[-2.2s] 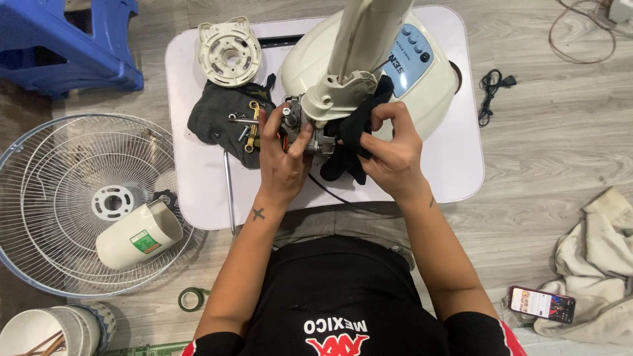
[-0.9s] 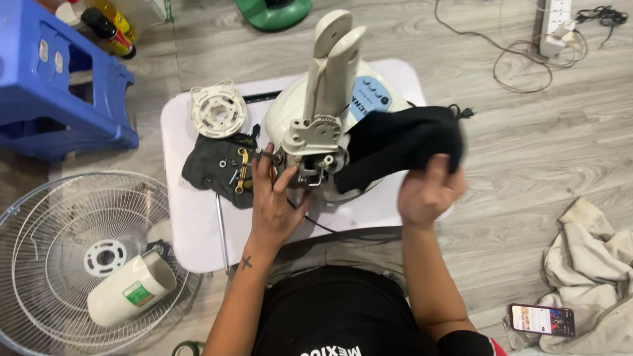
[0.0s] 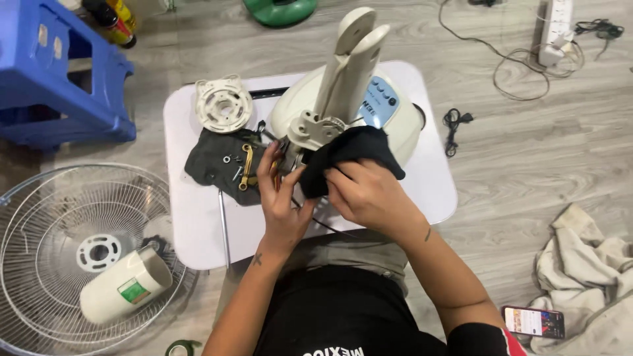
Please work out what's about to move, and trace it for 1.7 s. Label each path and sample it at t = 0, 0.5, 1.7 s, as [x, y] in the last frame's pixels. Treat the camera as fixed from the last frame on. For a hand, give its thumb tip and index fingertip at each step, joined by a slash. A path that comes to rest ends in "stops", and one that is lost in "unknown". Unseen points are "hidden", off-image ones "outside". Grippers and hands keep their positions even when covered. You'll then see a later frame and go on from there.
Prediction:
left hand: [317, 180]/[308, 165] [325, 175]/[279, 142] [330, 177]/[294, 148]
right hand: [326, 184]/[325, 174] [351, 159]/[348, 170] [350, 154]/[346, 163]

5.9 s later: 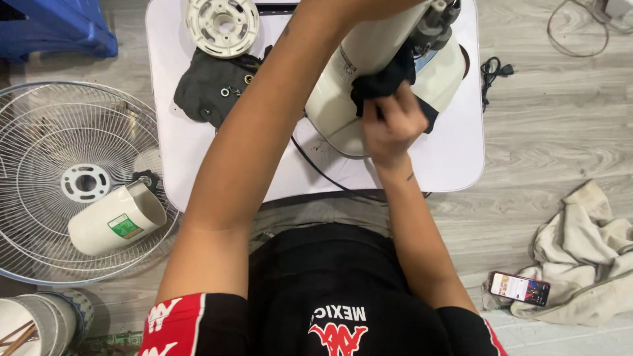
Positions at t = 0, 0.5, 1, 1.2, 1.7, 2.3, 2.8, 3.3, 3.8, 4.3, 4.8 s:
black cloth: [386, 84] [408, 58] [422, 112] [418, 122] [414, 117] [378, 161] [409, 132] [391, 167] [350, 148] [344, 173] [260, 100]
right hand: [371, 92]/[374, 87] [418, 52]/[418, 48] [452, 137]/[461, 112] [457, 135]/[446, 117] [421, 138]/[475, 112] [445, 160]/[463, 152] [490, 146]/[509, 144] [485, 137]/[475, 146] [378, 170]/[356, 138] [374, 157]/[379, 164] [326, 143]/[313, 137]

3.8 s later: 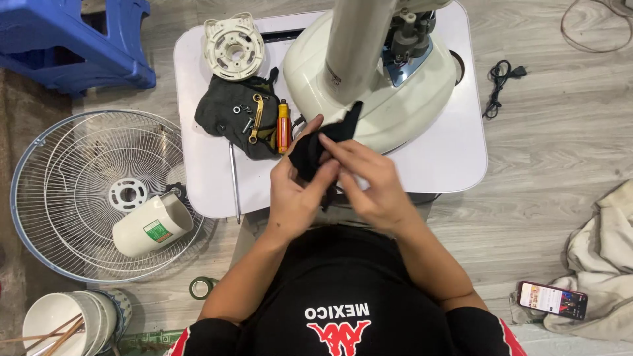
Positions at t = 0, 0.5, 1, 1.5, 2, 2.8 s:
black cloth: [321, 148] [318, 171] [241, 110] [260, 142] [256, 139] [348, 189]
left hand: [336, 164]/[321, 123] [282, 140]/[302, 128] [242, 157]/[259, 149] [234, 148]/[238, 137] [259, 174]/[259, 159] [339, 166]/[342, 156]
right hand: [346, 166]/[325, 139] [346, 155]/[351, 162] [303, 146]/[289, 140] [291, 137]/[286, 124] [298, 157]/[281, 141] [323, 216]/[347, 177]

